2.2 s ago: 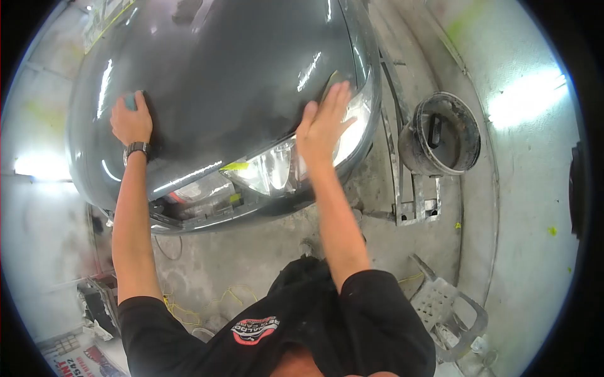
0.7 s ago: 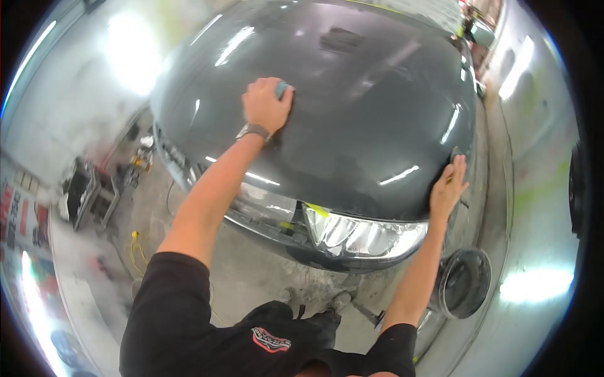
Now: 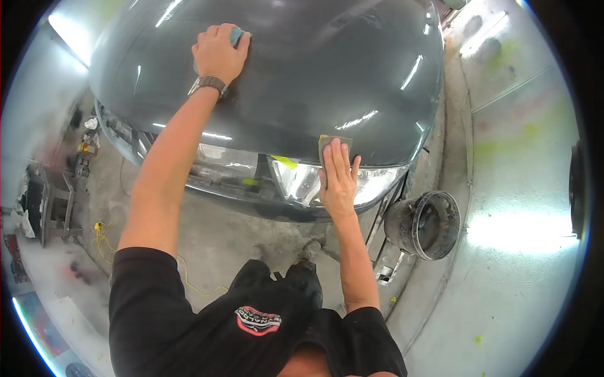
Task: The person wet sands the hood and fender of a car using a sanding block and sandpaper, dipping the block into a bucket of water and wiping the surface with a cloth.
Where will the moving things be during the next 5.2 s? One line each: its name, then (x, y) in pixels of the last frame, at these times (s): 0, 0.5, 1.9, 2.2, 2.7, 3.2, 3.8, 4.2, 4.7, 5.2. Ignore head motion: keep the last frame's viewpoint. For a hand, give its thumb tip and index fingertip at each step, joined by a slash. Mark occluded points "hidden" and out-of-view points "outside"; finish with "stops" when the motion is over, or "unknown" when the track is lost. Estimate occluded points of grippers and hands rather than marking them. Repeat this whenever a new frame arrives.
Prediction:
blue cloth: (233, 38) (235, 36) (199, 65) (199, 65) (198, 65) (198, 65) (228, 36) (220, 51) stops
yellow-backed gray sandpaper sheet: (335, 148) (307, 129) (339, 155) (262, 147) (315, 154) (327, 120) (297, 158) (404, 213) (415, 262) (389, 213)
black sanding block: (424, 218) (424, 218) (424, 218) (424, 218) (424, 218) (424, 218) (424, 218) (424, 218) (424, 218) (410, 209)
left hand: (247, 35)/(235, 29) (246, 34)/(234, 29) (241, 34)/(230, 29) (241, 35)/(230, 30) (240, 34)/(229, 30) (242, 35)/(231, 30) (238, 30)/(221, 15) (369, 185)/(380, 193) (403, 243)/(404, 241) (381, 211)/(375, 215)
right hand: (317, 169)/(324, 145) (303, 146)/(307, 121) (322, 179)/(331, 151) (254, 183)/(252, 150) (298, 180)/(303, 154) (311, 130)/(330, 108) (289, 177)/(297, 156) (397, 221)/(401, 209) (435, 271)/(426, 249) (402, 216)/(410, 215)

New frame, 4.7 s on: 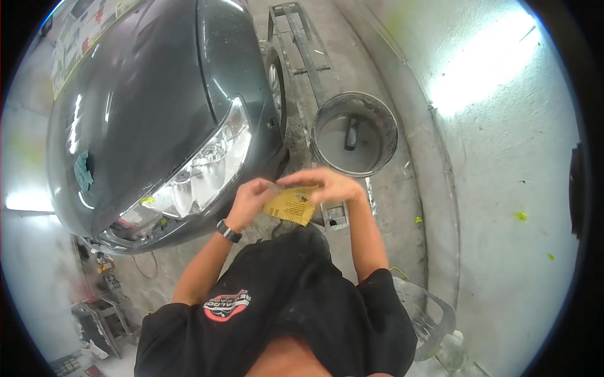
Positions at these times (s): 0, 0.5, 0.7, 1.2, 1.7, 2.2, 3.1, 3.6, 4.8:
blue cloth: (83, 172) (83, 172) (83, 172) (83, 172) (83, 172) (83, 172) (130, 108) hidden (119, 130)
yellow-backed gray sandpaper sheet: (292, 204) (248, 172) (245, 158) (226, 175) (165, 207) (151, 212) (367, 149) hidden (148, 135)
black sanding block: (352, 133) (346, 132) (348, 127) (232, 166) (161, 206) (142, 221) (366, 150) hidden (135, 143)
left hand: (273, 191)/(275, 188) (233, 178)/(230, 186) (231, 163)/(229, 171) (221, 167)/(230, 156) (158, 201)/(168, 183) (142, 210)/(153, 197) (138, 104)/(134, 96) (343, 144)/(347, 139) (132, 133)/(127, 121)
right hand: (308, 203)/(286, 184) (340, 146)/(350, 137) (341, 123)/(346, 129) (232, 172)/(245, 153) (170, 214)/(169, 178) (150, 229)/(156, 189) (359, 136)/(374, 130) (341, 155)/(344, 157) (157, 142)/(145, 110)

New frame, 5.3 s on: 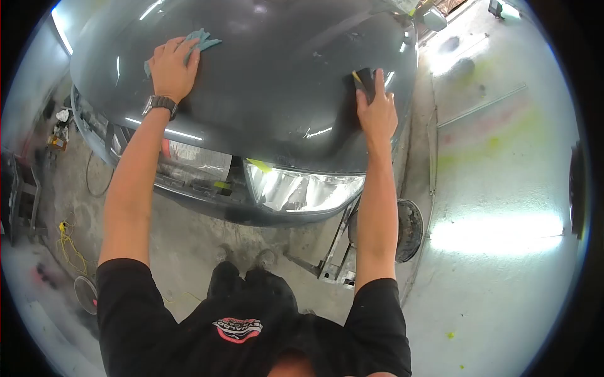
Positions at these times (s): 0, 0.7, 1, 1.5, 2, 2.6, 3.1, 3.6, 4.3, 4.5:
blue cloth: (192, 45) (191, 47) (192, 47) (191, 45) (179, 54) (179, 54) (179, 54) (179, 54) (192, 45) (191, 45)
yellow-backed gray sandpaper sheet: (361, 83) (324, 60) (333, 47) (312, 43) (325, 194) (384, 228) (378, 210) (343, 189) (336, 92) (332, 76)
black sanding block: (366, 85) (329, 60) (337, 47) (317, 42) (328, 196) (404, 248) (399, 238) stops
left hand: (196, 51)/(197, 40) (196, 50)/(196, 40) (195, 51)/(194, 39) (197, 51)/(195, 39) (290, 163)/(290, 143) (384, 223)/(386, 220) (371, 199)/(376, 194) (336, 184)/(336, 181) (196, 47)/(180, 33) (196, 44)/(181, 34)
right hand: (357, 95)/(379, 71) (322, 78)/(338, 48) (330, 59)/(345, 35) (312, 57)/(327, 32) (344, 187)/(350, 172) (421, 243)/(417, 247) (386, 217)/(383, 206) (342, 215)/(337, 197) (326, 110)/(335, 86) (314, 97)/(327, 73)

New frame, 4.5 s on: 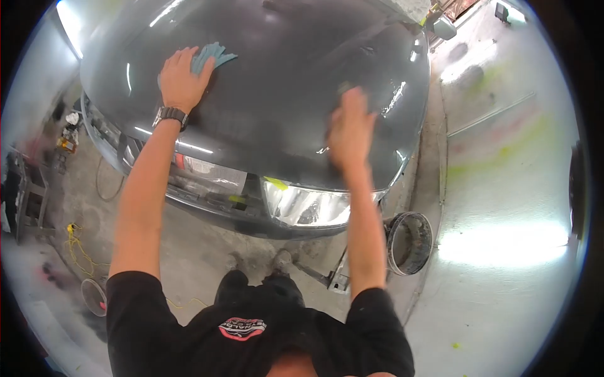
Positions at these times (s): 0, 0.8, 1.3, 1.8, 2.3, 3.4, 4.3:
blue cloth: (207, 59) (204, 60) (202, 64) (162, 82) (208, 57) stops
yellow-backed gray sandpaper sheet: (349, 95) (351, 64) (336, 176) (256, 173) (316, 178) (411, 147) (394, 159)
right hand: (331, 116)/(345, 92) (338, 76)/(352, 60) (314, 194)/(333, 174) (236, 200)/(246, 173) (293, 195)/(317, 179) (401, 147)/(411, 142) (375, 169)/(393, 158)

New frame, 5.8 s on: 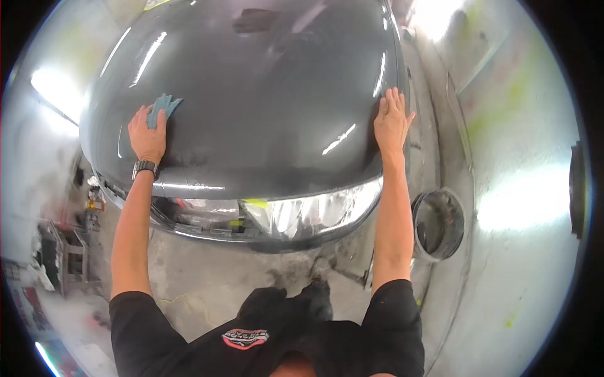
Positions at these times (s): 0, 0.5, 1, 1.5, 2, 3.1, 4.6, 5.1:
blue cloth: (161, 109) (159, 110) (156, 117) (154, 130) (109, 135) (105, 127) stops
yellow-backed gray sandpaper sheet: (391, 97) (309, 42) (222, 110) (216, 161) (172, 157) (123, 172) (183, 185) (174, 192)
left hand: (162, 112)/(149, 106) (156, 113)/(154, 98) (166, 115)/(155, 112) (167, 131)/(165, 119) (111, 139)/(109, 131) (106, 129)/(105, 122) stops
right hand: (379, 104)/(391, 90) (299, 63)/(305, 44) (215, 140)/(219, 109) (207, 186)/(206, 156) (166, 177)/(168, 158) (117, 185)/(120, 169) (170, 184)/(176, 175) (164, 192)/(171, 183)

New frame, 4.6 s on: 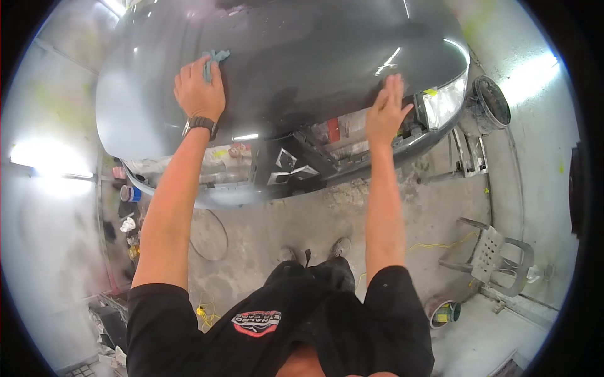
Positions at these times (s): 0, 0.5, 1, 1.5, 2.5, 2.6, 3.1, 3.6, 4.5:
yellow-backed gray sandpaper sheet: (393, 84) (386, 94) (342, 109) (377, 102) (326, 113) (289, 134) (288, 122) (267, 76) (377, 100)
right hand: (361, 95)/(375, 78) (361, 104)/(374, 88) (323, 130)/(339, 111) (364, 117)/(376, 100) (306, 135)/(318, 114) (270, 156)/(277, 132) (273, 146)/(278, 125) (257, 105)/(261, 75) (344, 109)/(373, 95)

